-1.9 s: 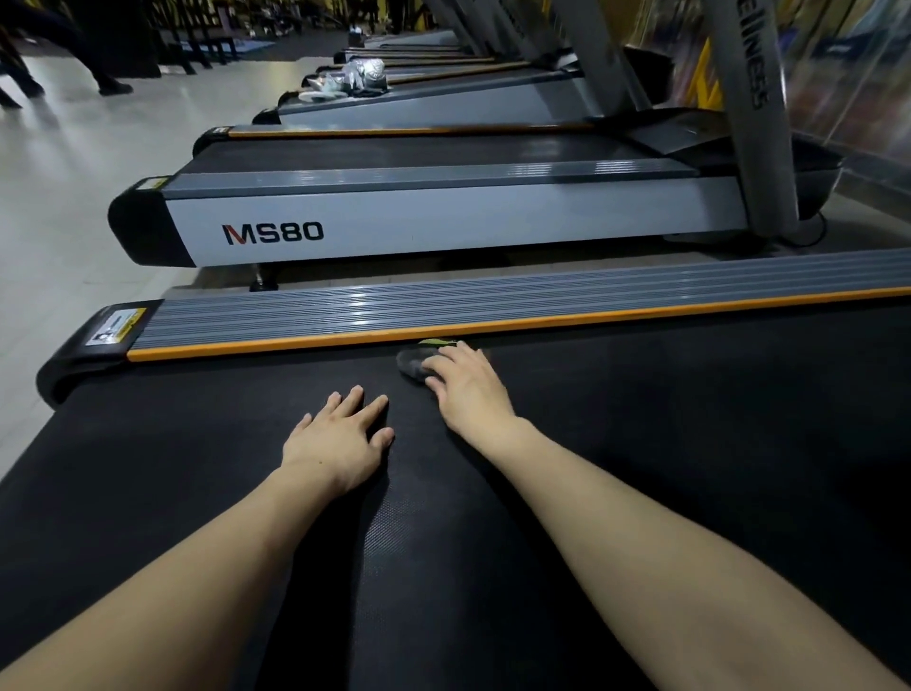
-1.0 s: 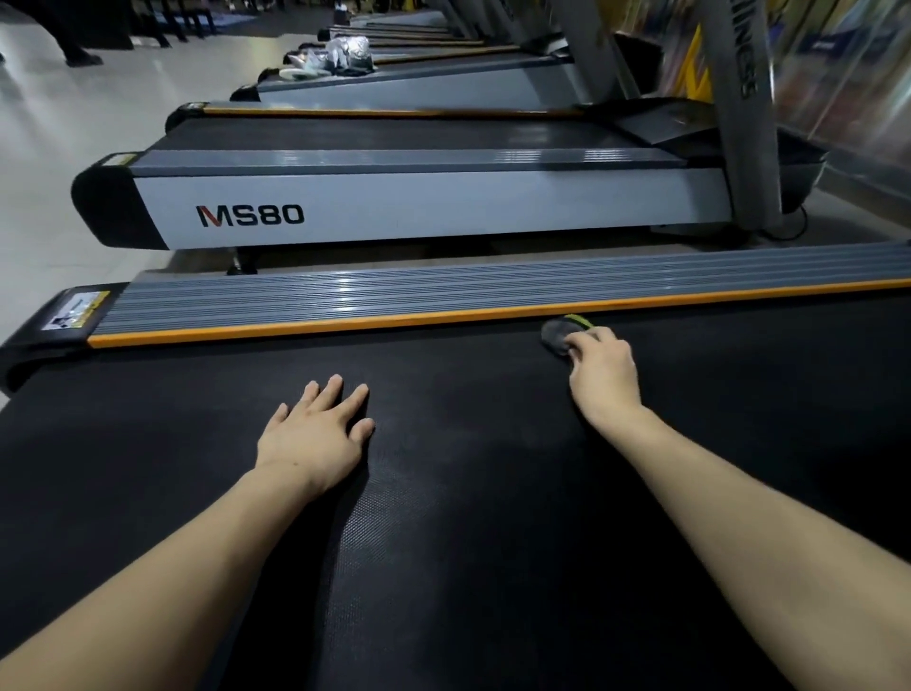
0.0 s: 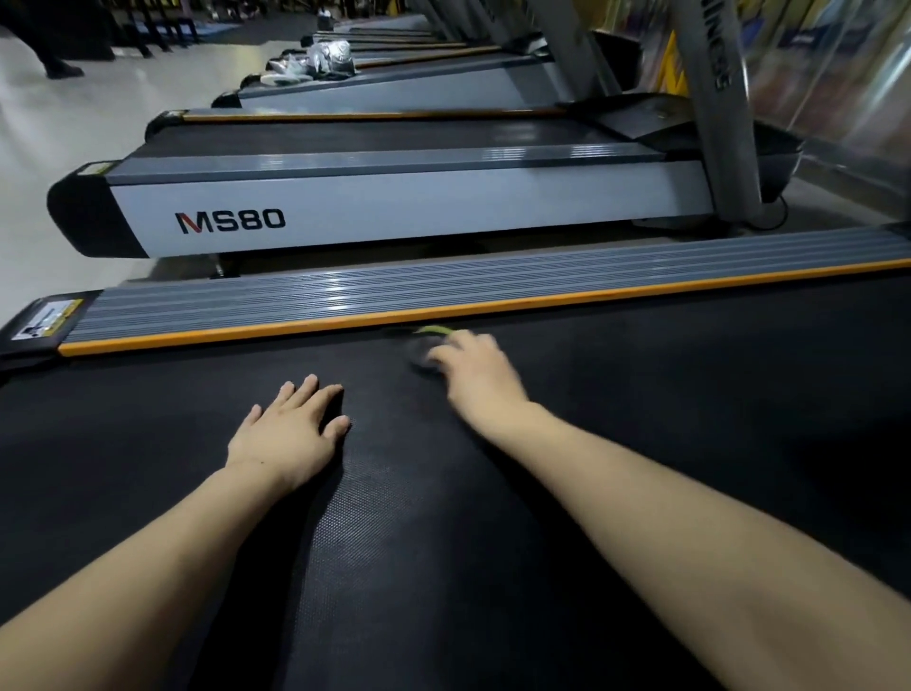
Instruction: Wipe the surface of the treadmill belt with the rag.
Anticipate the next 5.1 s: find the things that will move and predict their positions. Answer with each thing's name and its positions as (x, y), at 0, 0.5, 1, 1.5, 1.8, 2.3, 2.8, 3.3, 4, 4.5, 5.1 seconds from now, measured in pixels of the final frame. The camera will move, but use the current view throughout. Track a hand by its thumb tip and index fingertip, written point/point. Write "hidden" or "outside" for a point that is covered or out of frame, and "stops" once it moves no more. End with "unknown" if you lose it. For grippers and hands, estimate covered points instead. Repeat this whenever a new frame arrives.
dark gray and green cleaning rag pad: (431, 349) (346, 378) (489, 355) (573, 367) (369, 404) (549, 392) (536, 407) (366, 465) (440, 473) (352, 515) (383, 509)
left hand: (342, 412)/(337, 384) (299, 436)/(297, 414) (322, 456)/(317, 419) (321, 461)/(307, 431) (312, 468)/(309, 434) (302, 500)/(301, 469) (288, 512)/(288, 482) (281, 539)/(276, 494) (263, 574)/(261, 519) (264, 591)/(263, 530) (258, 567)/(265, 516)
right hand: (453, 375)/(436, 364) (363, 413)/(350, 398) (484, 393)/(475, 378) (582, 391)/(572, 379) (388, 443)/(371, 426) (553, 434)/(541, 406) (547, 440)/(532, 418) (395, 495)/(375, 471) (465, 517)/(446, 483) (371, 571)/(350, 528) (412, 538)/(389, 509)

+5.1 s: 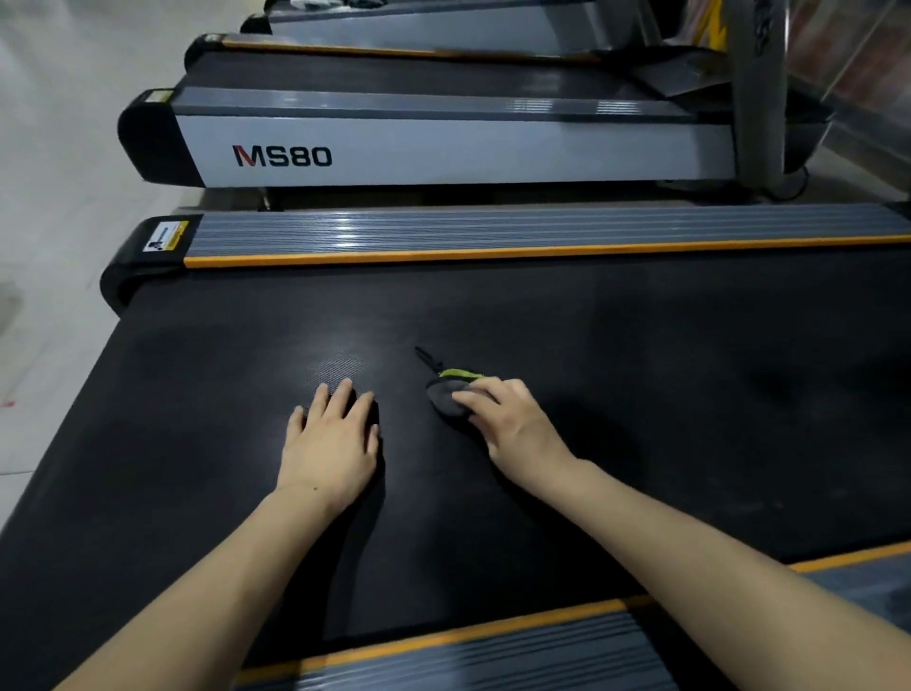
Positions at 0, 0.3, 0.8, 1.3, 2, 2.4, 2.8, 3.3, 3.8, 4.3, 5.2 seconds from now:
dark gray and green cleaning rag pad: (455, 395) (428, 297) (418, 307) (420, 352) (416, 354) (423, 428) (456, 547) (493, 557) (518, 526) (540, 473) (520, 375)
left hand: (373, 422)/(370, 393) (372, 376)/(369, 348) (367, 375)/(368, 360) (362, 411)/(364, 396) (357, 493)/(351, 458) (363, 513)/(361, 464) (358, 505)/(350, 470) (367, 500)/(360, 468) (412, 481)/(403, 450) (450, 467)/(441, 439) (445, 475)/(439, 451)
right hand: (476, 416)/(461, 395) (440, 309)/(431, 300) (438, 316)/(425, 309) (441, 360)/(426, 352) (431, 362)/(415, 351) (449, 431)/(426, 422) (489, 556)/(459, 550) (523, 555)/(494, 556) (548, 533)/(523, 527) (567, 478)/(546, 470) (541, 390)/(524, 375)

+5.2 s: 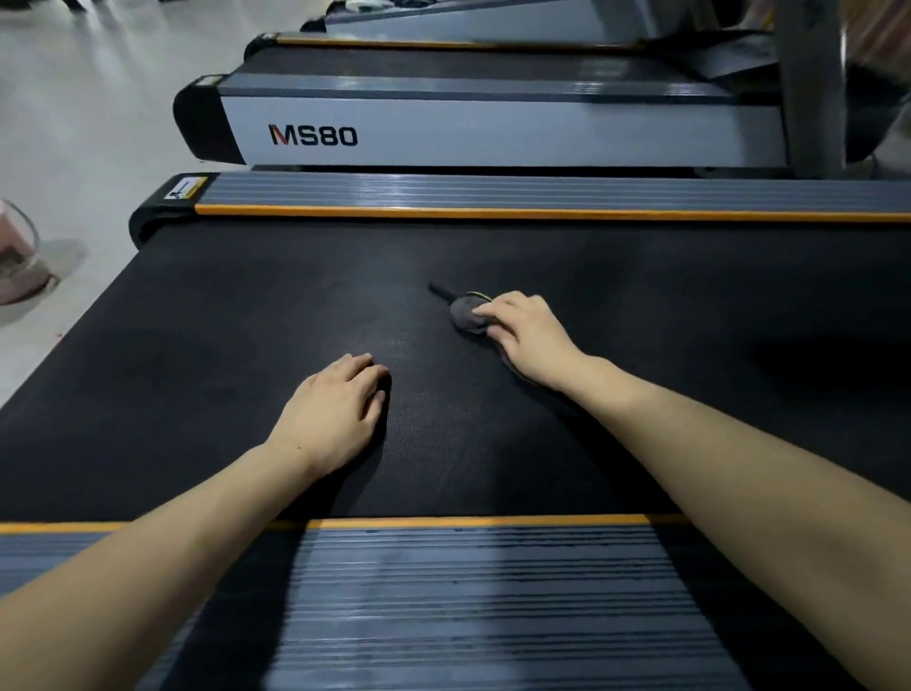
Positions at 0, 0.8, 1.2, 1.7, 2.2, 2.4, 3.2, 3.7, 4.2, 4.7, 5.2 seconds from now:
dark gray and green cleaning rag pad: (474, 313) (395, 466) (359, 433) (330, 292) (341, 225) (336, 240) (267, 229) (293, 233) (290, 248) (333, 243) (346, 229)
left hand: (378, 390)/(382, 373) (273, 411)/(280, 392) (267, 396)/(273, 373) (256, 324)/(257, 301) (244, 295)/(241, 281) (247, 296)/(249, 285) (204, 293)/(210, 281) (189, 293)/(192, 279) (200, 292)/(206, 279) (246, 296)/(255, 282) (244, 298)/(253, 284)
right hand: (494, 329)/(479, 315) (423, 463)/(400, 464) (384, 429)/(363, 426) (349, 297)/(338, 293) (357, 230)/(348, 221) (352, 247)/(341, 240) (272, 233)/(263, 229) (300, 244)/(288, 241) (304, 254)/(291, 249) (346, 248)/(334, 241) (355, 237)/(346, 230)

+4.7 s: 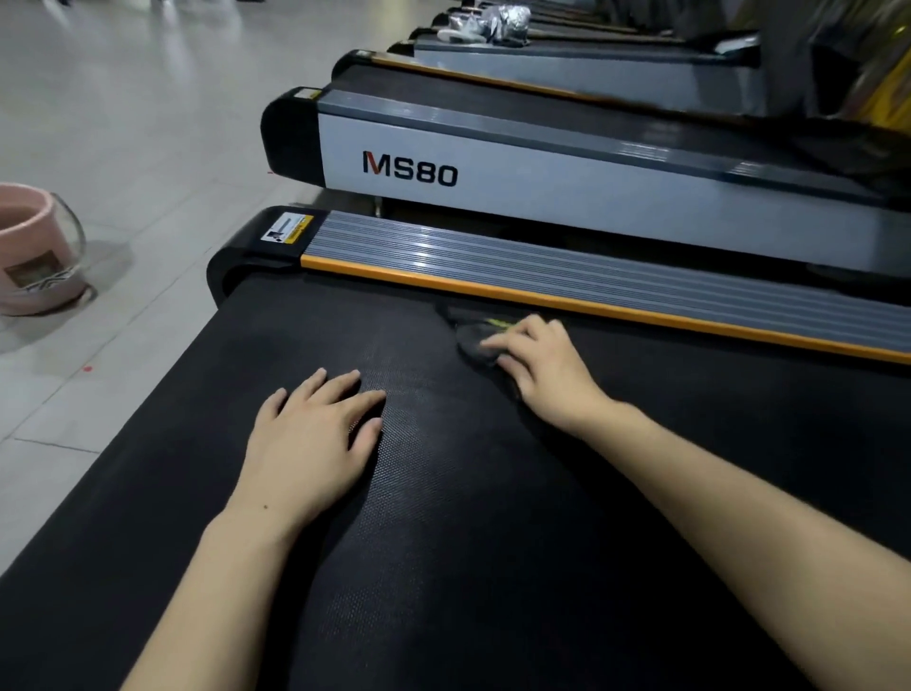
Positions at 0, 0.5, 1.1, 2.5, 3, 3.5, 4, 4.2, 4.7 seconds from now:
dark gray and green cleaning rag pad: (484, 343) (496, 322) (436, 314) (323, 395) (280, 390) (249, 379) (213, 359) (237, 295) (259, 302)
left hand: (375, 417)/(381, 389) (372, 419)/(379, 392) (314, 434)/(318, 402) (238, 416)/(224, 394) (221, 417)/(217, 401) (190, 414)/(197, 409) (182, 416)/(187, 397) (187, 413)/(193, 401) (186, 411)/(197, 407)
right hand: (501, 353)/(485, 340) (508, 336)/(495, 322) (449, 320)/(436, 311) (347, 409)/(324, 397) (299, 400)/(277, 392) (271, 385)/(248, 380) (235, 366)/(212, 359) (253, 299)/(237, 294) (275, 304)/(260, 297)

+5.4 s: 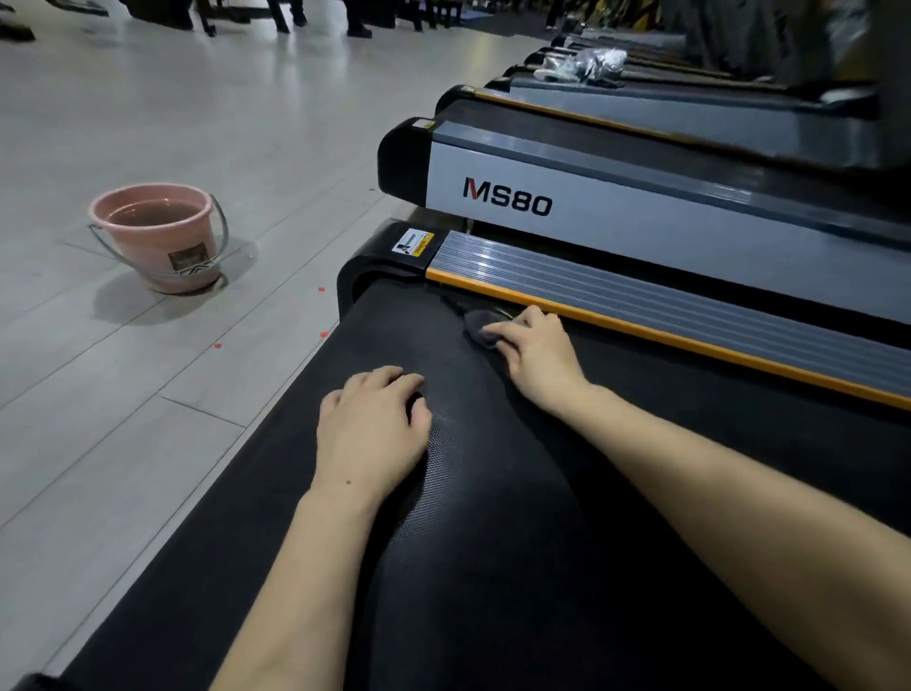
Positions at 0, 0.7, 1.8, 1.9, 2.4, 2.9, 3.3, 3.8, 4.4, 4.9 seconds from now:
dark gray and green cleaning rag pad: (488, 328) (543, 425) (486, 585) (494, 515) (449, 499) (399, 462) (363, 454) (323, 442) (296, 417) (259, 424)
left hand: (415, 401)/(416, 379) (489, 430)/(482, 412) (434, 601)/(421, 519) (407, 586)/(395, 511) (346, 574)/(342, 505) (325, 544)/(325, 496) (275, 554)/(281, 503) (263, 582)/(252, 501) (255, 582)/(250, 510) (264, 587)/(253, 511)
right hand: (498, 341)/(484, 330) (561, 443)/(541, 426) (508, 612)/(475, 589) (513, 529)/(487, 509) (473, 511)/(447, 492) (421, 475)/(398, 458) (382, 467)/(358, 456) (348, 455)/(325, 440) (318, 425)/(297, 414) (282, 436)/(260, 428)

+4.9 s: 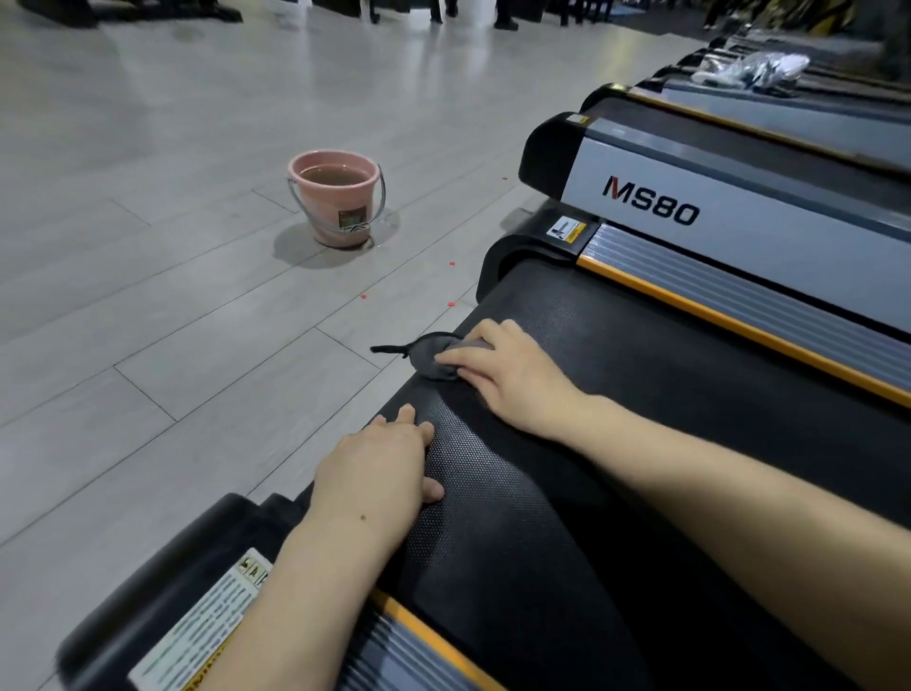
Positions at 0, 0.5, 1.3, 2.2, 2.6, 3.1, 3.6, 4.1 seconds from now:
dark gray and green cleaning rag pad: (443, 356) (506, 419) (710, 461) (736, 479) (693, 612) (651, 632) (591, 590) (510, 528)
left hand: (438, 483)/(430, 424) (449, 479)/(440, 441) (574, 562)/(564, 512) (601, 579)/(590, 515) (562, 592)/(549, 533) (527, 590)/(516, 534) (485, 567)/(472, 515) (409, 509)/(400, 467)
right hand: (461, 369)/(441, 360) (532, 441)/(509, 421) (717, 481)/(700, 454) (754, 494)/(727, 470) (724, 627)/(685, 598) (680, 638)/(642, 619) (621, 597)/(588, 582) (538, 548)/(508, 532)

